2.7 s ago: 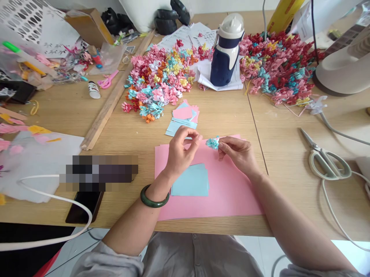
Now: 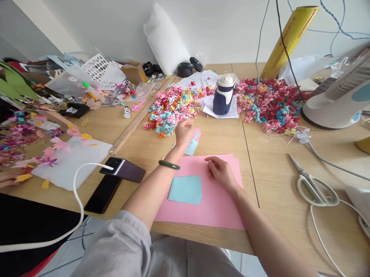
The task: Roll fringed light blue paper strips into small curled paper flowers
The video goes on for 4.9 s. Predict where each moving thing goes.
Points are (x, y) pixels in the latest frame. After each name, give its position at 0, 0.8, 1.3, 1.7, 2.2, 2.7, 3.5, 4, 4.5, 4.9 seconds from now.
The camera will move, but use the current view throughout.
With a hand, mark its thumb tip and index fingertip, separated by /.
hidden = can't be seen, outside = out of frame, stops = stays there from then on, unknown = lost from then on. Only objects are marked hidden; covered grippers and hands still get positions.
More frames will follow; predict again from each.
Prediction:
fringed light blue paper sheet: (191, 148) (191, 148) (189, 147) (191, 147) (188, 145) (212, 153) (199, 152) (205, 155) (206, 157) (204, 162)
left hand: (190, 123)/(193, 120) (192, 181)/(198, 180) (190, 147)/(190, 144) (188, 147)/(193, 141) (188, 143)/(189, 143) (213, 152)/(215, 143) (201, 148)/(201, 139) (203, 151)/(203, 145) (204, 152)/(205, 150) (204, 155)/(207, 156)
right hand: (210, 162)/(205, 162) (209, 163)/(205, 162) (209, 163)/(205, 162) (209, 163)/(204, 163) (209, 161)/(205, 161) (210, 157)/(210, 162) (211, 156)/(212, 166) (216, 152)/(225, 166) (216, 154)/(218, 161) (213, 156)/(223, 170)

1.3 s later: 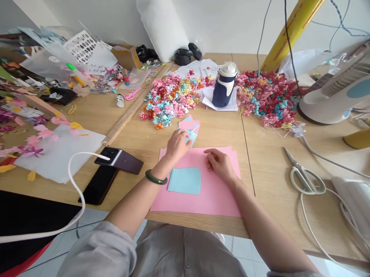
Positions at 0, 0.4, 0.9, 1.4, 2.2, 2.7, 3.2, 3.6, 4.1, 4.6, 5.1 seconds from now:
fringed light blue paper sheet: (190, 138) (191, 139) (189, 136) (216, 144) (204, 145) (209, 148) (210, 151) (208, 156) stops
left hand: (190, 139)/(190, 136) (187, 139)/(192, 133) (188, 134)/(189, 135) (214, 144)/(216, 135) (202, 140)/(201, 131) (204, 143)/(204, 137) (205, 143)/(206, 142) (205, 148)/(207, 148) (206, 149)/(211, 147) (207, 149)/(212, 143) (206, 145)/(210, 145)
right hand: (209, 155)/(205, 154) (209, 155)/(204, 155) (210, 153)/(205, 153) (211, 149)/(210, 154) (212, 148)/(212, 158) (217, 145)/(225, 158) (217, 146)/(218, 154) (214, 148)/(223, 162) (217, 148)/(216, 148) (210, 152)/(211, 152) (214, 150)/(214, 153)

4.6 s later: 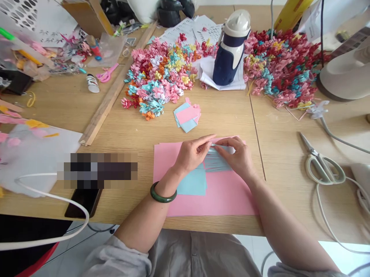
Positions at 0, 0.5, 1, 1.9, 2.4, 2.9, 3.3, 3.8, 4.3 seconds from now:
fringed light blue paper sheet: (219, 158) (219, 158) (219, 161) (220, 164) (219, 164) (219, 164) (220, 169) (223, 166) (223, 166)
left hand: (212, 144)/(217, 134) (211, 139)/(215, 137) (214, 143)/(213, 144) (216, 144)/(217, 148) (216, 144)/(216, 148) (214, 146)/(214, 148) (211, 146)/(213, 148) (210, 150)/(211, 152) (210, 149)/(211, 151)
right hand: (215, 146)/(216, 145) (220, 143)/(220, 146) (219, 144)/(220, 146) (216, 145)/(220, 149) (216, 145)/(217, 150) (217, 145)/(217, 148) (216, 146)/(216, 150) (219, 132)/(216, 132) (198, 104)/(196, 105)

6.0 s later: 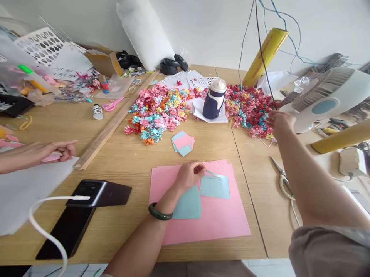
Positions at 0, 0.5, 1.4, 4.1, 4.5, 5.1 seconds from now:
fringed light blue paper sheet: (215, 186) (208, 186) (207, 186) (215, 186) stops
white and blue desk fan: (324, 100) (326, 109) (326, 109) (307, 94) stops
right hand: (278, 108)/(274, 108) (206, 168)/(202, 169) (206, 171)/(204, 171) (292, 120)/(296, 121) (266, 110)/(274, 105) (256, 105)/(270, 99)

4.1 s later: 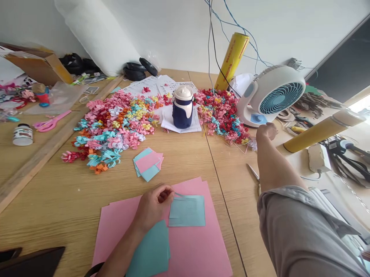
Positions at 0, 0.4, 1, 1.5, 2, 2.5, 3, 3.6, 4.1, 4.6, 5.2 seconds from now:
fringed light blue paper sheet: (187, 211) (187, 211) (187, 211) (187, 211) (187, 209) (174, 213) (173, 207) (171, 208) stops
white and blue desk fan: (272, 95) (272, 95) (270, 95) (255, 104) (230, 119) stops
left hand: (173, 193)/(173, 197) (173, 193)/(173, 197) (173, 193)/(173, 198) (172, 193)/(173, 197) (173, 193)/(174, 196) (168, 191)/(169, 192) (164, 190)/(165, 190) (163, 188)/(165, 188) (166, 189)/(168, 187) (163, 190)/(165, 191) (166, 190)/(169, 187)
right hand: (262, 121)/(266, 121) (237, 113)/(244, 107) (228, 108)/(240, 101) unknown

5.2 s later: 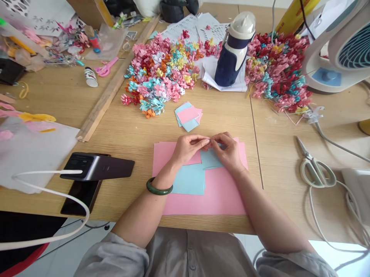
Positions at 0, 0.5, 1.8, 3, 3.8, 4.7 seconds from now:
left hand: (210, 141)/(210, 140) (208, 139)/(207, 142) (206, 140)/(206, 143) (205, 134)/(207, 140) (207, 142)/(206, 143) (207, 142)/(205, 145)

